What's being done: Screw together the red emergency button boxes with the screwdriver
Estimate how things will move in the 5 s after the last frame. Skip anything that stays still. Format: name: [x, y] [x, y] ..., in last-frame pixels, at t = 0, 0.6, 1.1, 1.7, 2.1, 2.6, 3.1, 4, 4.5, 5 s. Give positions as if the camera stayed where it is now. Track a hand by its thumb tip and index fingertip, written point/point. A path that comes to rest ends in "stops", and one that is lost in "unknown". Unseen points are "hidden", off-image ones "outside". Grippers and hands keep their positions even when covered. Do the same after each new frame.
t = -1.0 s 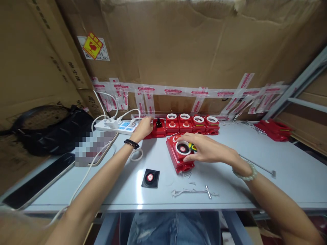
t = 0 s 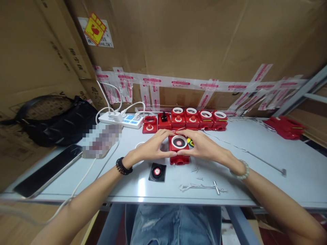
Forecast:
green and yellow screwdriver: [190, 142] [213, 129] [198, 147] [205, 151] [211, 155] [219, 159] [217, 148] [212, 122] [201, 123] [196, 123]
left hand: [177, 155]/[179, 136] [177, 160]/[179, 138] [182, 157]/[175, 134] [184, 155]/[183, 133] [185, 154]/[184, 137] [185, 155]/[182, 137] [186, 155]/[182, 136] [179, 153]/[179, 135] stops
right hand: [178, 155]/[175, 135] [199, 124]/[197, 124] [194, 147]/[195, 148] [181, 138]/[190, 136] [176, 144]/[181, 137] [182, 147]/[183, 141] [174, 144]/[182, 138] [212, 112]/[215, 110] [201, 117]/[205, 111] [196, 117]/[194, 110]

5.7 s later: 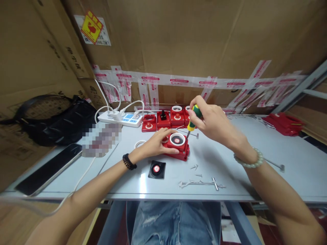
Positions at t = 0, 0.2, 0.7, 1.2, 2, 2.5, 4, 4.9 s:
right hand: [190, 112]/[189, 110] [187, 109]/[191, 107] [188, 109]/[195, 109] [192, 110]/[201, 111] [191, 115]/[192, 113] [191, 115]/[192, 111] [189, 111]/[197, 106] [196, 114]/[197, 107]

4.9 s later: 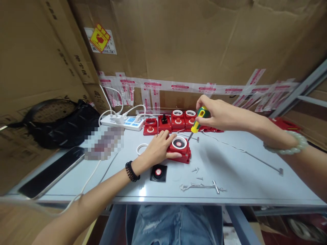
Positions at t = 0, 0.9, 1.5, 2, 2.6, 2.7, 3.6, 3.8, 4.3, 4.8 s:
red emergency button box with white ring: [179, 149] [179, 149] [179, 149] [179, 150] [179, 149] [179, 149] [179, 149] [179, 149] [170, 145] [170, 145]
green and yellow screwdriver: [197, 122] [196, 123] [195, 122] [195, 122] [196, 122] [195, 123] [200, 118] [211, 121] [212, 141] [221, 135]
left hand: [182, 155]/[176, 137] [182, 155]/[176, 138] [182, 155]/[176, 138] [182, 155]/[176, 137] [182, 154]/[176, 137] [182, 154]/[175, 136] [181, 155]/[175, 137] [181, 154]/[175, 137] [199, 171]/[190, 157] [203, 175]/[195, 163]
right hand: [196, 119]/[197, 112] [195, 121]/[195, 112] [188, 114]/[197, 113] [191, 110]/[197, 110] [194, 114]/[197, 113] [191, 112]/[200, 113] [198, 108]/[200, 103] [211, 109]/[217, 109] [212, 126]/[218, 129] [219, 121]/[224, 123]

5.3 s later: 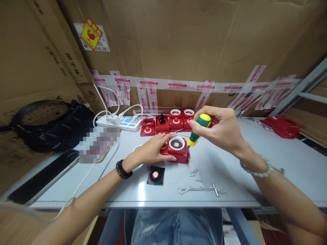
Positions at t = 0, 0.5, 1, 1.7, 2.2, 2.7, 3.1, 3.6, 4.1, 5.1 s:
right hand: [191, 122]/[196, 126] [191, 121]/[198, 126] [192, 122]/[198, 126] [191, 123]/[197, 127] [192, 123]/[197, 127] [191, 123]/[198, 127] [191, 126]/[195, 126] [191, 133]/[198, 132] [191, 131]/[196, 128] [191, 130]/[204, 124]

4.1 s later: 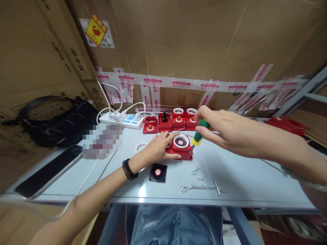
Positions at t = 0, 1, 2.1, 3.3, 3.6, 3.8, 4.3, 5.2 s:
right hand: [196, 129]/[200, 126] [196, 128]/[209, 123] [195, 131]/[188, 119] [195, 127]/[209, 123] [197, 132]/[199, 125] [193, 121]/[206, 111] [192, 120]/[203, 115] [196, 118]/[204, 117]

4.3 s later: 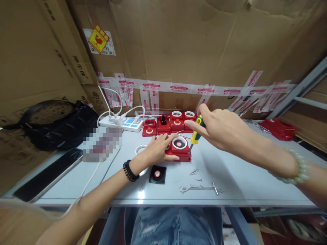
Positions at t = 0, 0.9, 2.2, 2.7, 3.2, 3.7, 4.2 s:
red emergency button box with white ring: [178, 149] [178, 149] [178, 149] [177, 148] [174, 146] [183, 150] [182, 143]
green and yellow screwdriver: [197, 133] [196, 133] [197, 132] [213, 133] [217, 141] [226, 139] [219, 130]
left hand: [179, 158]/[177, 136] [179, 157]/[178, 136] [178, 157]/[177, 136] [179, 156]/[177, 134] [199, 165]/[189, 161] [191, 160]/[193, 152] [183, 157]/[177, 131]
right hand: [189, 122]/[199, 117] [193, 121]/[200, 120] [191, 126]/[198, 125] [211, 121]/[216, 123] [217, 130]/[220, 133] [226, 126]/[230, 129] [218, 116]/[223, 120]

